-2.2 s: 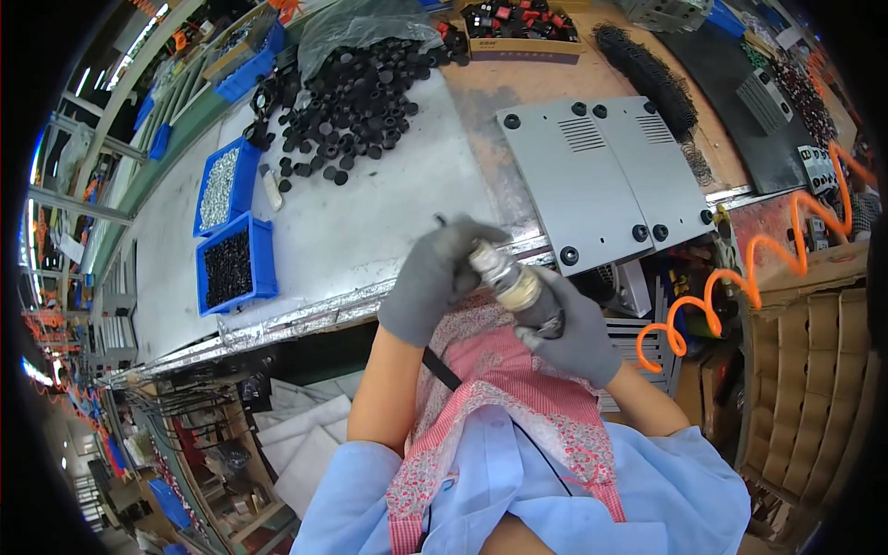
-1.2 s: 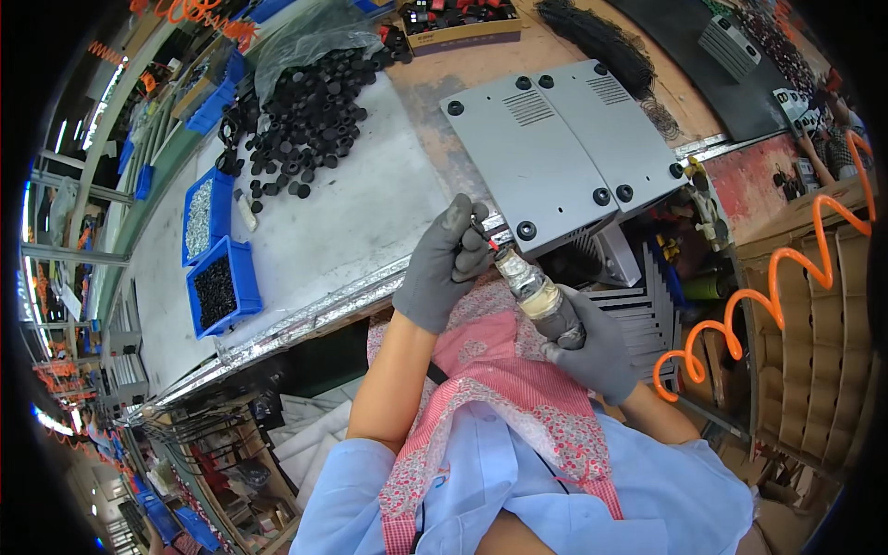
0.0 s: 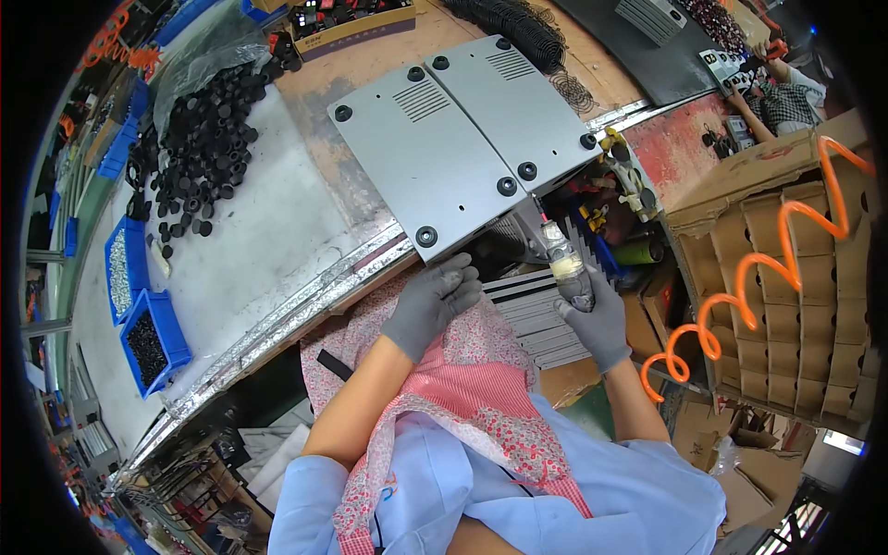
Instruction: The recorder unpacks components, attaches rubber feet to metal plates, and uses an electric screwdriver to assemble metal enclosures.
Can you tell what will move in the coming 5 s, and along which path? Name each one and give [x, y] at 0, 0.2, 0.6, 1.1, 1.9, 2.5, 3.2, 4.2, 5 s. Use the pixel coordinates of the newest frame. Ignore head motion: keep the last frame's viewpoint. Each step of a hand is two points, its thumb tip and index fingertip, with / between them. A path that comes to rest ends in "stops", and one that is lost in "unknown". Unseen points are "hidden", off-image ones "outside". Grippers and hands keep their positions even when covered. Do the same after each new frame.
powered screwdriver with taped body: [566, 264] [568, 259] [565, 256] [513, 337] [487, 336] [471, 321] [602, 227] [624, 142] [623, 137]
grey vented L-shaped metal plate: [423, 160] [423, 160] [423, 160] [423, 160] [423, 160] [423, 160] [423, 160] [423, 160] [440, 147]
left hand: [453, 275]/[467, 261] [456, 272]/[470, 267] [457, 270]/[470, 266] [440, 256]/[462, 271] [438, 265]/[463, 264] [415, 251]/[465, 258] [428, 261]/[452, 261] [141, 285]/[150, 267] [455, 272]/[461, 264]
right hand: [558, 303]/[578, 269] [558, 294]/[583, 263] [556, 289]/[583, 259] [523, 368]/[540, 323] [503, 374]/[512, 343] [485, 362]/[500, 330] [610, 268]/[622, 241] [589, 160]/[592, 155] [556, 174]/[557, 169]

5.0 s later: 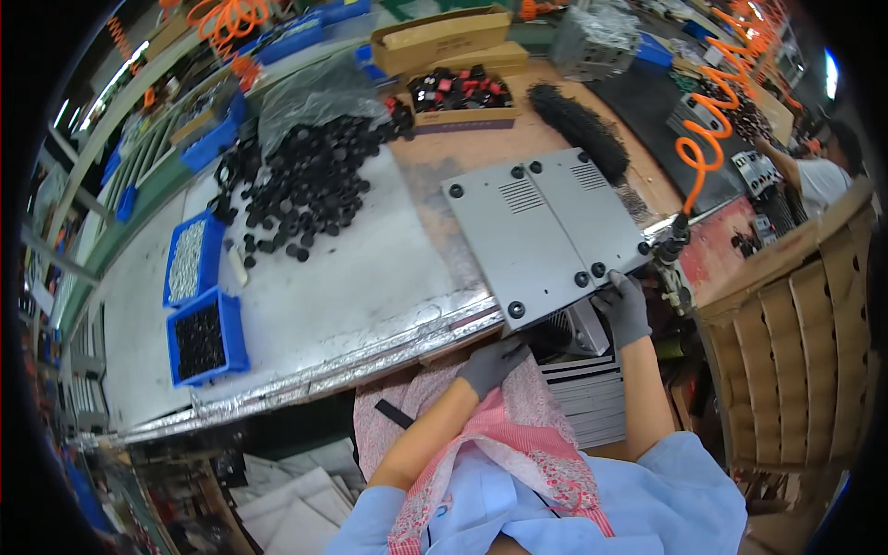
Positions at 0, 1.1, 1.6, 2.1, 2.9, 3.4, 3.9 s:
grey vented L-shaped metal plate: [516, 239] [440, 192] [416, 209] stops
grey vented L-shaped metal plate: [590, 212] [530, 204] [514, 203] [510, 200] [509, 205] [511, 201] [521, 203]
black cooling fan with red wire: hidden hidden hidden [227, 165] [218, 149] [250, 243] [400, 347]
black cooling fan with red wire: hidden hidden hidden hidden [228, 161] [268, 287] [432, 355]
left hand: [516, 352]/[520, 346] [469, 247]/[472, 234] [379, 270]/[373, 250] [252, 188]/[237, 172] [234, 146]/[214, 137] [205, 254]/[247, 212] [409, 378]/[392, 299]
right hand: [616, 275]/[616, 272] [559, 294]/[558, 275] [533, 309]/[527, 295] [480, 306]/[475, 291] [485, 323]/[482, 303] [464, 302]/[460, 294] [440, 330]/[433, 324]

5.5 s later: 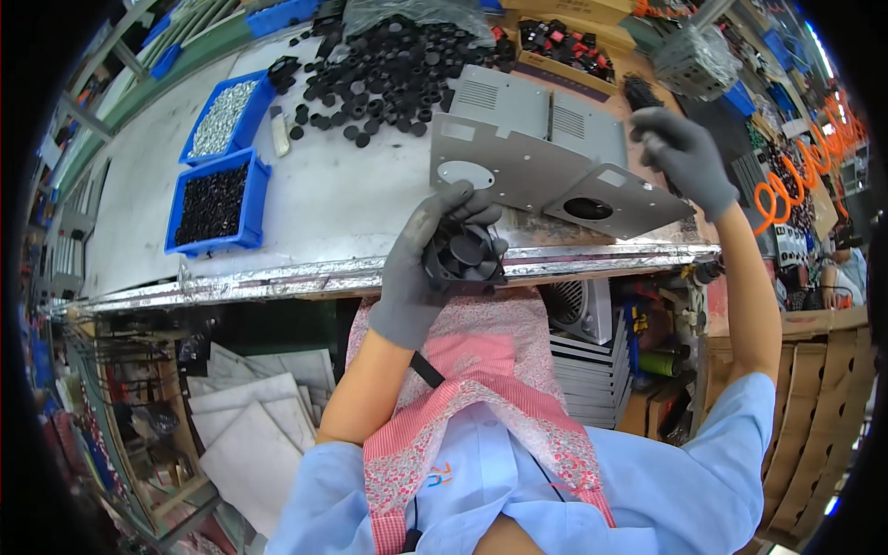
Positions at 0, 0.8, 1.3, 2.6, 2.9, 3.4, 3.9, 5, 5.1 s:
grey vented L-shaped metal plate: [493, 139] [493, 139] [496, 142] [463, 141] [466, 142] [469, 128] [475, 126] stops
black cooling fan with red wire: [465, 254] [537, 98] [472, 166] [453, 200] [458, 204] [461, 179] [468, 178] stops
round black wire fan guard: hidden hidden hidden hidden [681, 217] [678, 209] [637, 228] [517, 218] [465, 208]
round black wire fan guard: hidden hidden hidden hidden hidden [678, 209] [637, 226] [580, 218] [578, 226]
left hand: [426, 205]/[467, 187] [427, 186]/[431, 156] [435, 157]/[419, 120] [452, 212]/[434, 174] [438, 213]/[437, 179] [463, 191]/[438, 152] [458, 197]/[438, 145] [503, 247]/[497, 233] [464, 224]/[457, 218]
right hand: [646, 151]/[630, 135] [568, 125]/[541, 96] [502, 145]/[497, 134] [657, 205]/[682, 179] [669, 222]/[702, 218] [665, 216]/[696, 218] [616, 237]/[653, 232] [548, 258]/[571, 227] [588, 252]/[604, 228]

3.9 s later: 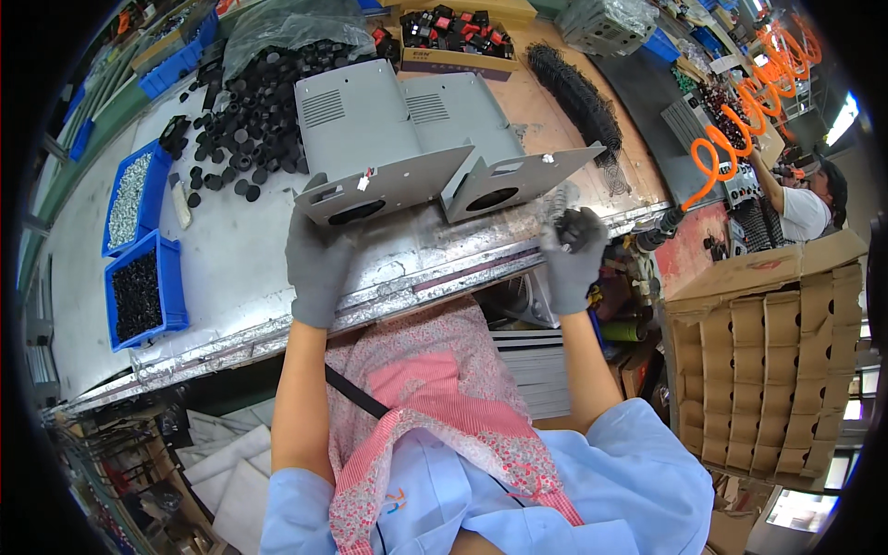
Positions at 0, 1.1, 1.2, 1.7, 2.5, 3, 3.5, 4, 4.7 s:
powered screwdriver with taped body: [655, 236] [655, 236] [655, 236] [654, 240] [670, 256] [439, 324] [418, 313] [405, 318] [406, 336]
round black wire fan guard: [562, 211] [417, 242] [362, 243] [365, 234] stops
round black wire fan guard: [562, 208] [488, 223] stops
handful of small black screws: hidden hidden hidden hidden [147, 295] [131, 283] [134, 285] [227, 287] [325, 277]
left hand: [356, 230]/[324, 180] [409, 275]/[401, 261] [365, 259]/[358, 253] [325, 250]/[317, 248] [168, 263]/[166, 268] [110, 272]/[125, 266] [119, 280]/[123, 259] [209, 288]/[222, 254] [301, 261]/[333, 268]
right hand: [540, 227]/[581, 210] [461, 275]/[479, 236] [507, 255]/[518, 225] [647, 240]/[660, 219] [683, 281]/[680, 247] [484, 349]/[460, 291] [446, 338]/[439, 291] [427, 354]/[428, 296] [430, 376]/[425, 313]

